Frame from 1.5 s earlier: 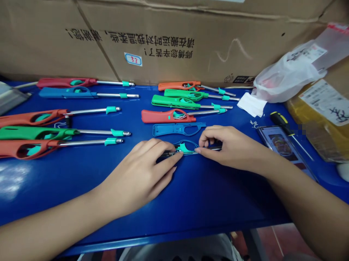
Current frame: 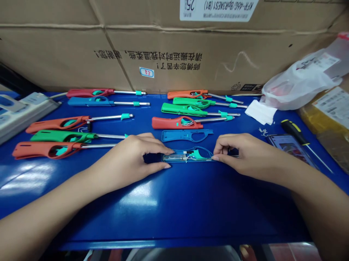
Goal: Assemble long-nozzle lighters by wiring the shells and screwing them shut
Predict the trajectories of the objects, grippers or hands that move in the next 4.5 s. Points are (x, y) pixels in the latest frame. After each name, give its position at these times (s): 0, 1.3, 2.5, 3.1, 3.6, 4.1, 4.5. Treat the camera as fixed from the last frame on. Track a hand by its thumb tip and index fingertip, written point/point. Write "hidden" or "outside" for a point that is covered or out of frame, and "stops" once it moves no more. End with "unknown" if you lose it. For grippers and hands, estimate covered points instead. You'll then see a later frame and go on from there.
blue lighter shell cover: (185, 136) (188, 135) (188, 150) (185, 153) (184, 154) stops
left hand: (171, 165)/(176, 155) (168, 147)/(172, 144) (168, 163)/(175, 150) (170, 163)/(178, 151) (169, 164)/(175, 153) (170, 166)/(174, 155) (170, 167)/(174, 156)
right hand: (215, 155)/(218, 159) (214, 154)/(218, 158) (203, 162)/(197, 145) (202, 163)/(196, 151) (200, 162)/(195, 151) (201, 163)/(197, 152) (202, 164)/(198, 154)

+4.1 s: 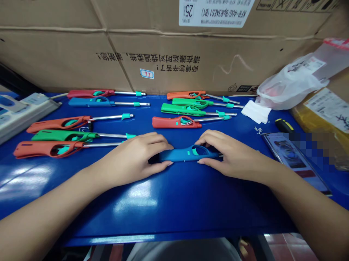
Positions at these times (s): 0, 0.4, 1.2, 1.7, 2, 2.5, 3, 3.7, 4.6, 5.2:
blue long-nozzle lighter body: (187, 157) (187, 158) (185, 156) (187, 149) (187, 146) (187, 150) (186, 160) (184, 152) (180, 133) (182, 137)
blue lighter shell cover: (184, 154) (185, 154) (184, 153) (186, 146) (186, 144) (186, 147) (185, 157) (183, 150) (177, 132) (180, 136)
left hand: (171, 162)/(174, 153) (171, 163)/(174, 154) (174, 161)/(177, 151) (167, 154)/(172, 146) (173, 156)/(176, 148) (181, 153)/(185, 144) (184, 168)/(191, 155) (180, 160)/(185, 152) (161, 126)/(157, 136) (165, 131)/(164, 136)
right hand: (200, 160)/(196, 149) (201, 161)/(197, 151) (198, 157)/(194, 154) (204, 151)/(203, 149) (205, 146)/(203, 145) (199, 156)/(188, 143) (194, 162)/(186, 153) (198, 154)/(199, 154) (226, 135)/(223, 133) (218, 139)/(212, 138)

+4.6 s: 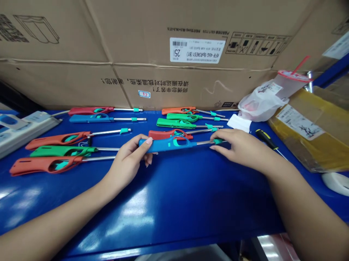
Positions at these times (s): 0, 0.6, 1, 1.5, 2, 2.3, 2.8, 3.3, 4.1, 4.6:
blue long-nozzle lighter body: (173, 145) (176, 148) (177, 154) (175, 156) (175, 159) (175, 158) (177, 156) (179, 166) (181, 166) (182, 168)
blue lighter shell cover: (171, 144) (174, 147) (175, 153) (173, 155) (173, 158) (173, 157) hidden hidden hidden hidden
black and yellow screwdriver: (269, 143) (269, 143) (269, 143) (269, 143) (269, 143) (269, 143) (269, 143) (269, 143) (262, 133) (272, 112)
left hand: (157, 140)/(153, 148) (161, 144)/(159, 148) (171, 156)/(168, 154) (172, 165)/(171, 153) (173, 166)/(171, 158) (172, 164)/(171, 156) (169, 162)/(175, 150) (171, 171)/(174, 162) (171, 171)/(175, 161) (174, 173)/(178, 161)
right hand: (214, 145)/(211, 144) (206, 149)/(202, 148) (200, 156)/(195, 154) (202, 156)/(198, 155) (200, 160)/(196, 159) (196, 161)/(195, 162) (199, 156)/(198, 156) (197, 158)/(192, 150) (257, 131)/(262, 125) (261, 116)/(266, 110)

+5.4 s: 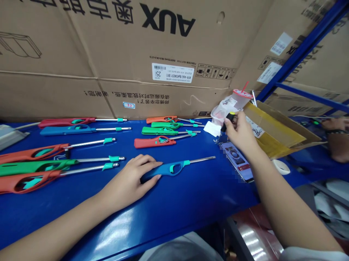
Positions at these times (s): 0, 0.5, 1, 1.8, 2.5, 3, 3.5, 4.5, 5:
black and yellow screwdriver: (228, 120) (224, 118) (219, 110) (180, 138) (210, 122) (215, 119) (219, 118) (182, 142) (183, 141)
left hand: (160, 175)/(165, 165) (159, 175)/(165, 165) (159, 175)/(165, 165) (160, 167)/(161, 167) (156, 164)/(157, 170) (157, 164)/(156, 170) (157, 165)/(157, 170) (152, 154)/(152, 153) (153, 156)/(154, 154)
right hand: (222, 120)/(228, 118) (219, 114)/(224, 112) (215, 103)/(220, 103) (185, 126)/(187, 132) (208, 114)/(215, 114) (213, 114)/(217, 111) (217, 113)/(223, 111) (185, 130)/(187, 134) (185, 130)/(188, 134)

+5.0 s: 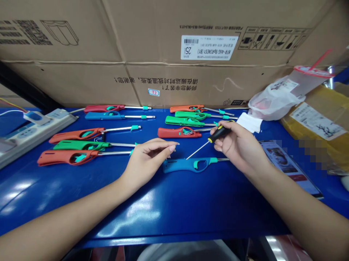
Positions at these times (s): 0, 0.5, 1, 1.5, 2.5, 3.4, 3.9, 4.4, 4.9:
blue long-nozzle lighter body: (191, 165) (191, 165) (191, 165) (191, 165) (190, 166) (190, 166) (191, 166) (199, 167) (197, 169)
black and yellow screwdriver: (215, 136) (216, 135) (214, 135) (213, 138) (212, 140) (208, 141) (213, 137) (230, 133) (199, 140)
left hand: (178, 148)/(178, 146) (179, 154)/(179, 147) (180, 161)/(184, 161) (181, 167)/(185, 150) (181, 169)/(186, 152) (179, 166)/(186, 153) (185, 177)/(185, 150) (185, 176)/(187, 163) (185, 177)/(185, 165)
right hand: (219, 121)/(221, 127) (220, 121)/(223, 126) (222, 119)/(224, 123) (219, 124)/(223, 126) (218, 127)/(221, 128) (208, 137)/(214, 128) (215, 131)/(221, 124) (233, 117)/(238, 115) (190, 128)/(198, 128)

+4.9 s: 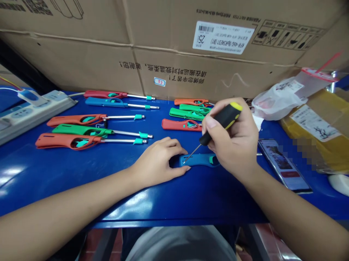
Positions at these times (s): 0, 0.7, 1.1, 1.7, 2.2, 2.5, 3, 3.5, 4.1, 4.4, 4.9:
black and yellow screwdriver: (214, 128) (213, 136) (210, 137) (208, 135) (211, 135) (209, 134) (204, 135) (203, 131) (208, 134) stops
right hand: (206, 116)/(214, 116) (203, 130)/(208, 128) (199, 135)/(204, 131) (198, 133)/(202, 128) (201, 131)/(206, 129) (196, 135)/(203, 118) (193, 146)/(193, 116) (201, 138)/(191, 103) (199, 140)/(196, 113) (200, 138)/(197, 119) (206, 136)/(196, 104)

